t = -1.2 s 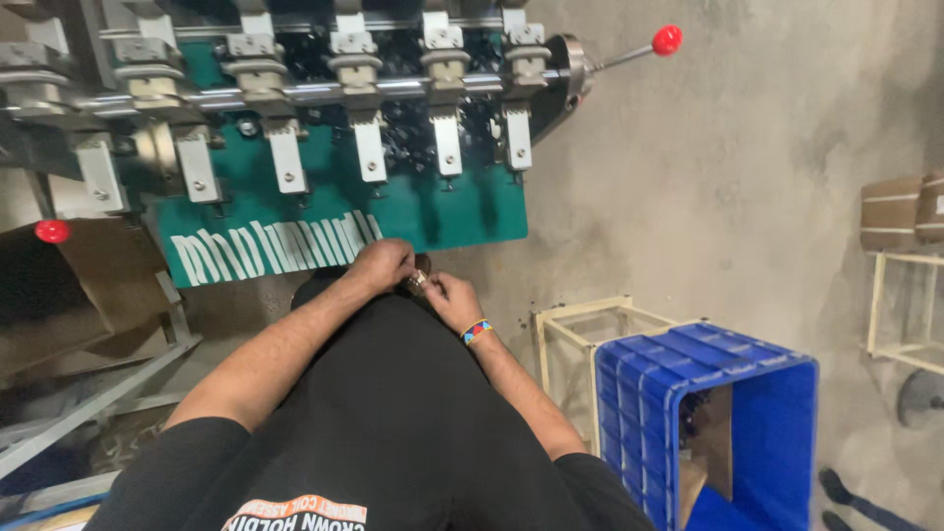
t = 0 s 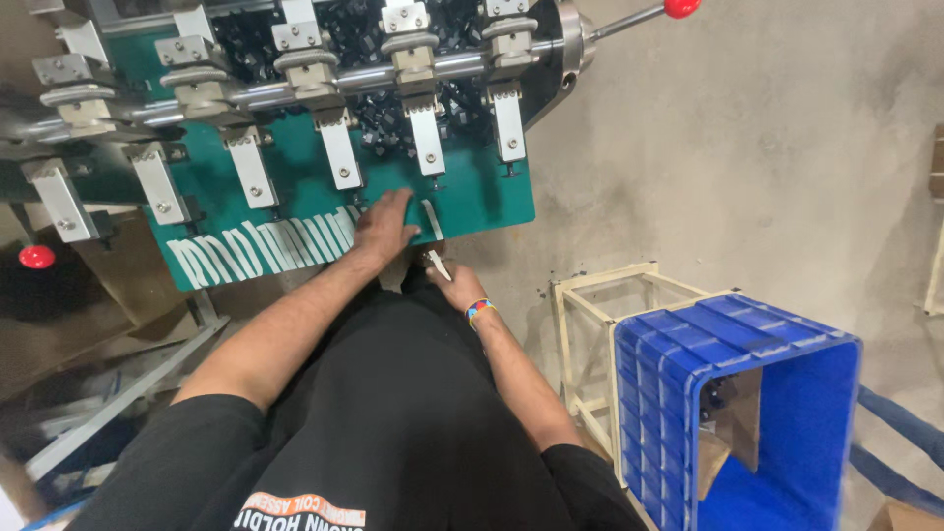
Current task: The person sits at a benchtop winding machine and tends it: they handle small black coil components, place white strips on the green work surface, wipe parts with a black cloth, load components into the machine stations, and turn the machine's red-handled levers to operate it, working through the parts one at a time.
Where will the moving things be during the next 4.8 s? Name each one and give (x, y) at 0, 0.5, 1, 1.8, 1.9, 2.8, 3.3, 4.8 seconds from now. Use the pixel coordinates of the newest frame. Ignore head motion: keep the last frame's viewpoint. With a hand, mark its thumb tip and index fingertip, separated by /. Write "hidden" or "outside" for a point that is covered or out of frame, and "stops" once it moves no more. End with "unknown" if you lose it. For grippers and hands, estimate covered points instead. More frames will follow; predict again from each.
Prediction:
white tape roll: (438, 265) (436, 265) (424, 269) (427, 267) (437, 277) (419, 269) (404, 271) (408, 268)
white tape strip: hidden (427, 237) (420, 217) stops
left hand: (419, 230)/(410, 194) (422, 215)/(415, 202) (416, 257)/(401, 233) (408, 220)/(399, 197) (405, 228)/(395, 202) (407, 213)/(393, 199) (402, 269)/(390, 250) (374, 192)/(372, 195)
right hand: (421, 264)/(426, 264) (437, 250)/(422, 264) (403, 268)/(409, 265) (413, 244)/(410, 261) (415, 232)/(412, 260) (415, 245)/(404, 266) (384, 276)/(389, 266) (396, 244)/(393, 267)

